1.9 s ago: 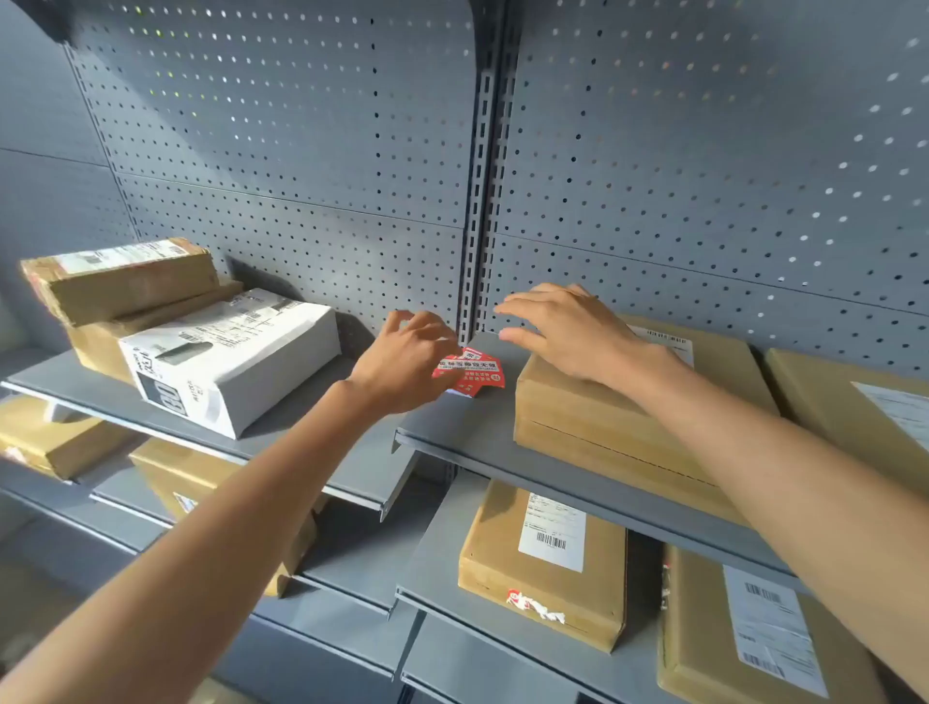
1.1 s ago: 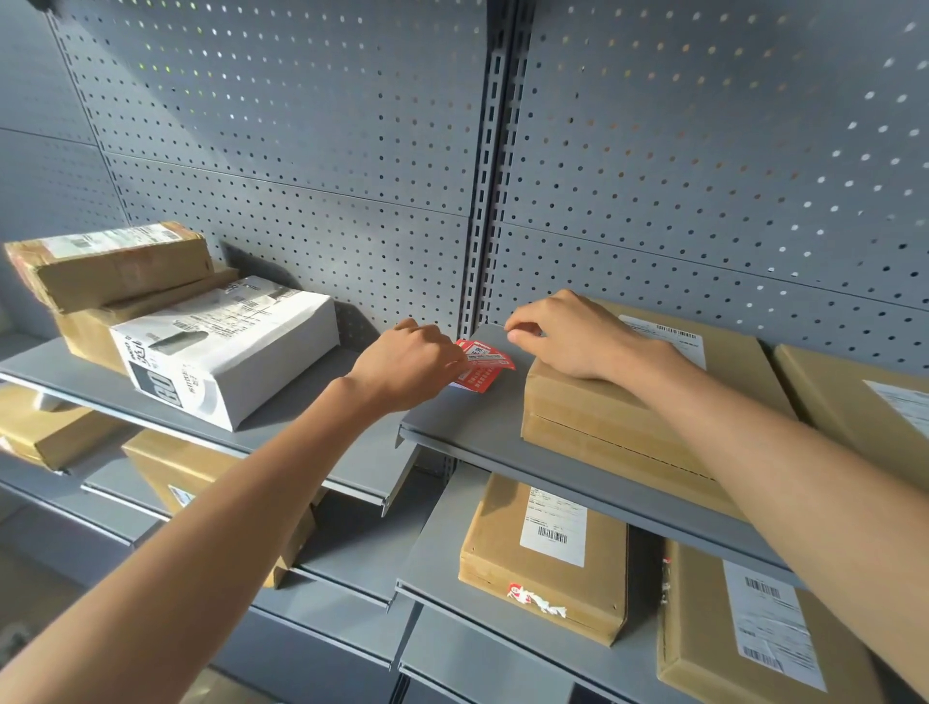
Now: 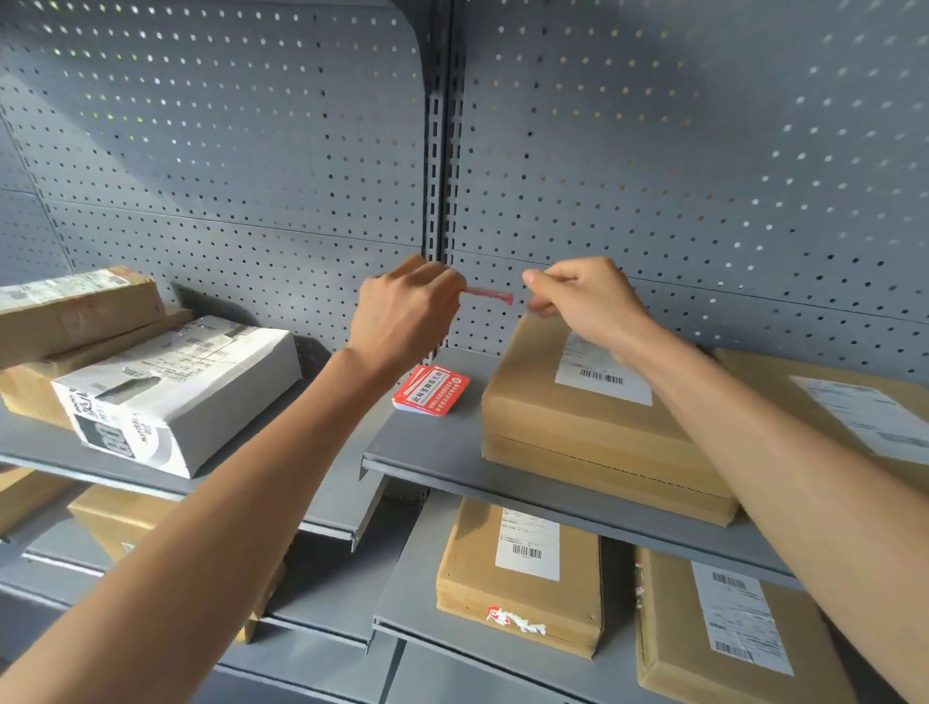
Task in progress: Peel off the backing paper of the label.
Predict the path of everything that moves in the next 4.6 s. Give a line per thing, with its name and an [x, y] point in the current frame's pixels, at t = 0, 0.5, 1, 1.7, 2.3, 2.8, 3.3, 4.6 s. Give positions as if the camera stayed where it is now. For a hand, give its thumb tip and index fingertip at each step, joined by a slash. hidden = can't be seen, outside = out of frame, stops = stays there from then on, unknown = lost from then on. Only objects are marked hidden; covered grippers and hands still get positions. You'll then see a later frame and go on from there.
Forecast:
red and white seal label: [486, 293] [652, 250] [754, 228] [715, 223] [750, 227] [762, 234] [733, 235] [685, 232]
left hand: [443, 279]/[452, 286] [605, 239]/[607, 253] [717, 224]/[702, 209] [679, 230]/[678, 231] [749, 253]/[741, 254] [753, 248]/[746, 255] [728, 252]/[727, 259] [634, 234]/[646, 248]
right hand: [531, 270]/[527, 294] [682, 254]/[672, 258] [801, 255]/[793, 251] [767, 263]/[754, 263] [763, 254]/[745, 253] [753, 262]/[736, 261] [744, 265]/[731, 266] [780, 290]/[769, 288]

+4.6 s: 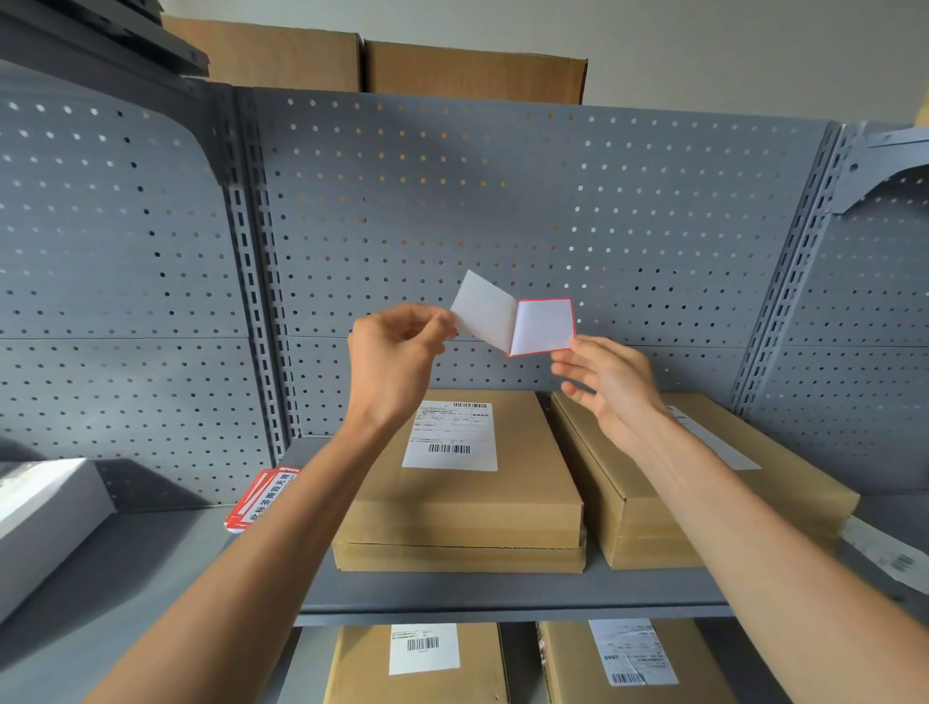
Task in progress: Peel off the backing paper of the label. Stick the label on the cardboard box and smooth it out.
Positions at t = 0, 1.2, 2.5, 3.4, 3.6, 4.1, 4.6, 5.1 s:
red and white seal label: [483, 309] [452, 311] [237, 322] [234, 333] [238, 333] [269, 320] [372, 319] [441, 309]
white backing paper with red edge: [543, 327] [532, 334] [306, 411] [296, 428] [297, 427] [308, 459] stops
left hand: [441, 315]/[454, 326] [401, 310]/[414, 317] [193, 329]/[208, 331] [200, 338]/[211, 338] [205, 336]/[216, 338] [235, 321]/[249, 326] [371, 327]/[368, 337] [461, 341]/[452, 341]
right hand: [575, 344]/[567, 343] [570, 347]/[561, 345] [348, 391]/[337, 394] [328, 407]/[316, 408] [339, 405]/[329, 415] [351, 377]/[341, 388] [389, 301]/[389, 324] [474, 316]/[468, 318]

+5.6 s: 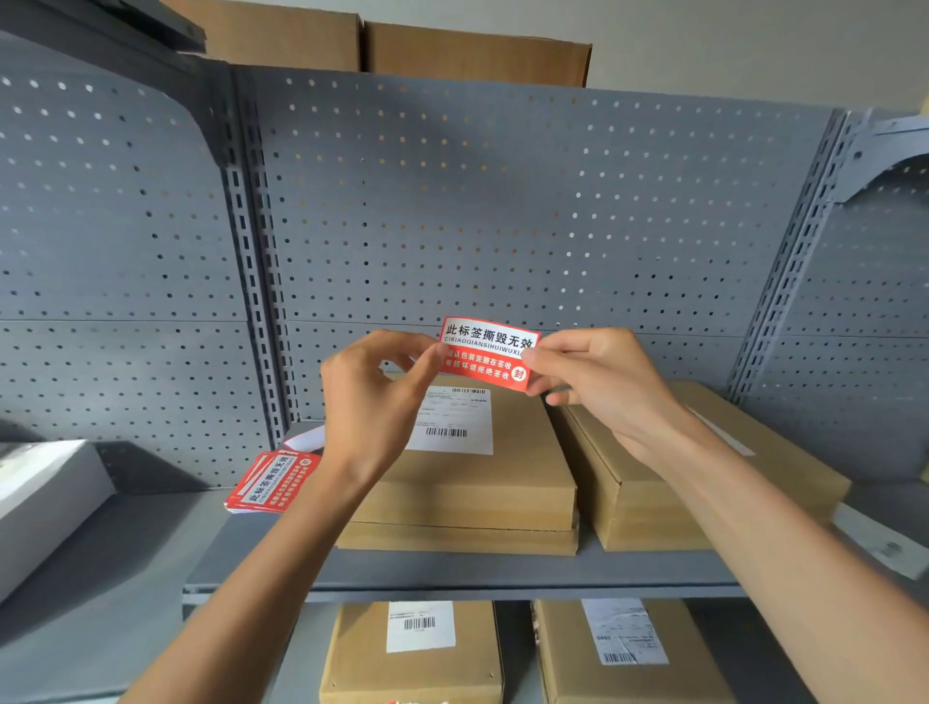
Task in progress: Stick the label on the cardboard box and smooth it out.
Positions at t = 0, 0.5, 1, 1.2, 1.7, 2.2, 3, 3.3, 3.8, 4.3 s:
red and white seal label: [488, 354] [465, 420] [431, 577] [431, 587] [436, 552] [437, 535] stops
left hand: [439, 346]/[442, 357] [416, 417]/[416, 431] [377, 584]/[379, 583] [382, 582]/[382, 581] [390, 545]/[393, 558] [385, 526]/[381, 532] [386, 521]/[378, 536] [387, 521]/[377, 542] [389, 518]/[374, 543] [388, 520]/[374, 534]
right hand: [526, 355]/[521, 366] [509, 415]/[500, 426] [482, 572]/[478, 579] [479, 583]/[477, 587] [483, 548]/[478, 552] [481, 530]/[477, 537] [478, 525]/[478, 534] [478, 525]/[480, 537] [476, 523]/[484, 543] [477, 529]/[491, 548]

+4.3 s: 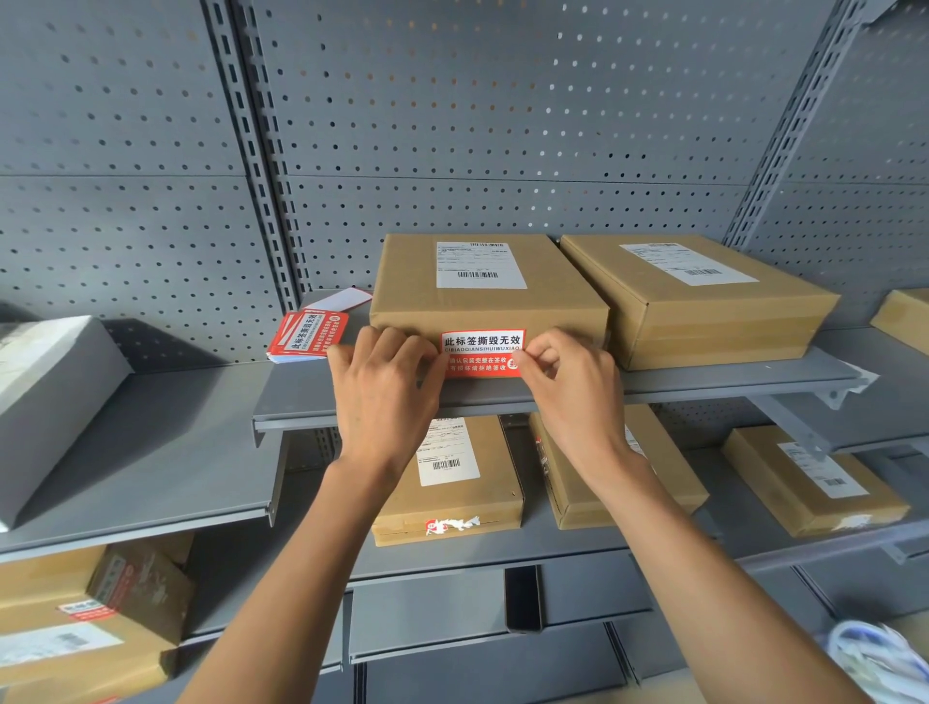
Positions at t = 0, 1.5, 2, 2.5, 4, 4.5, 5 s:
red and white seal label: [482, 354] [509, 250] [525, 147] [520, 138] [522, 152] stops
flat cardboard box with shipping label: [486, 298] [516, 258] [522, 232] [524, 223] stops
left hand: [434, 350]/[423, 363] [426, 267]/[372, 199] [444, 168]/[408, 113] [501, 205]/[467, 114] [499, 211]/[493, 136] [499, 216]/[480, 133] [500, 215]/[484, 139]
right hand: [518, 351]/[531, 366] [622, 257]/[678, 201] [652, 153]/[687, 106] [646, 143]/[672, 97] [548, 217]/[552, 138] [551, 220]/[566, 135] [558, 217]/[567, 139]

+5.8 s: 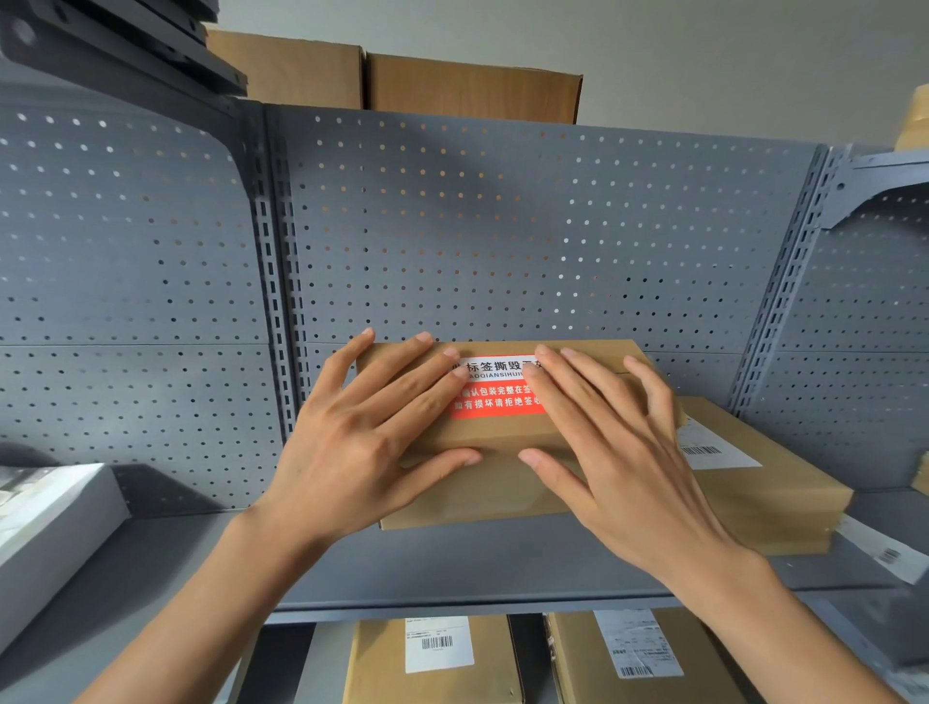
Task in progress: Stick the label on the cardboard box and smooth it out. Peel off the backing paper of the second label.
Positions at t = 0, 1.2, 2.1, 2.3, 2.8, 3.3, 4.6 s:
red and white seal label: [498, 386] [495, 484] [481, 565] stops
flat cardboard box with shipping label: [504, 433] [500, 481] [492, 494] [492, 490] [492, 498] stops
red and white seal label: [287, 508] [287, 508] [287, 508] [287, 508] [307, 494] [308, 487] [519, 363]
left hand: [470, 438]/[449, 363] [420, 555]/[370, 440] [394, 595]/[390, 514] [387, 570]/[371, 504] [335, 524]/[306, 511] [296, 487]/[287, 518] [527, 400]/[527, 341]
right hand: [530, 437]/[541, 360] [655, 475]/[616, 444] [605, 563]/[603, 519] [606, 562]/[610, 509] [622, 520]/[605, 488] [601, 475]/[581, 452] [543, 373]/[522, 371]

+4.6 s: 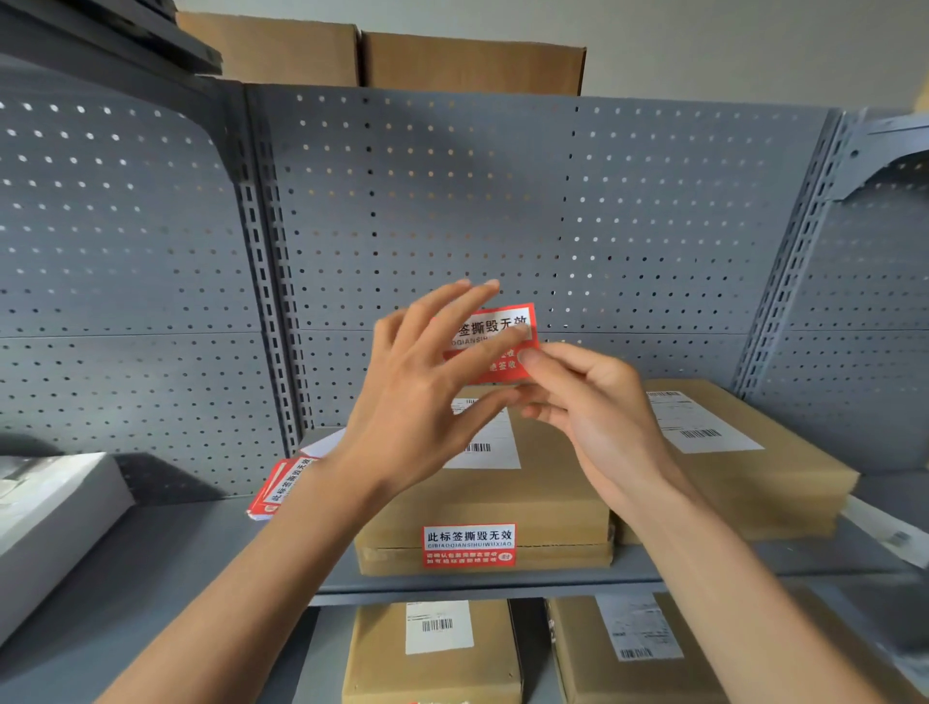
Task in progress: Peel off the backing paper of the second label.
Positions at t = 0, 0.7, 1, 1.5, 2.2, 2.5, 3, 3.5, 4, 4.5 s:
red and white seal label: [491, 344] [490, 344] [491, 341] [487, 344] [525, 326] [523, 331] [517, 334] [515, 330] [524, 336] [512, 326]
left hand: [512, 385]/[512, 323] [500, 375]/[501, 320] [504, 371]/[504, 315] [506, 370]/[498, 320] [522, 363]/[520, 351] [524, 366]/[521, 357] [513, 367]/[519, 359] [510, 363]/[519, 356] [516, 365]/[519, 362] [502, 358]/[510, 358]
right hand: [529, 356]/[508, 354] [545, 364]/[521, 372] [544, 356]/[521, 368] [544, 354]/[523, 366] [550, 349]/[528, 368] [550, 353]/[530, 370] [545, 354]/[523, 368] [542, 353]/[521, 364] stops

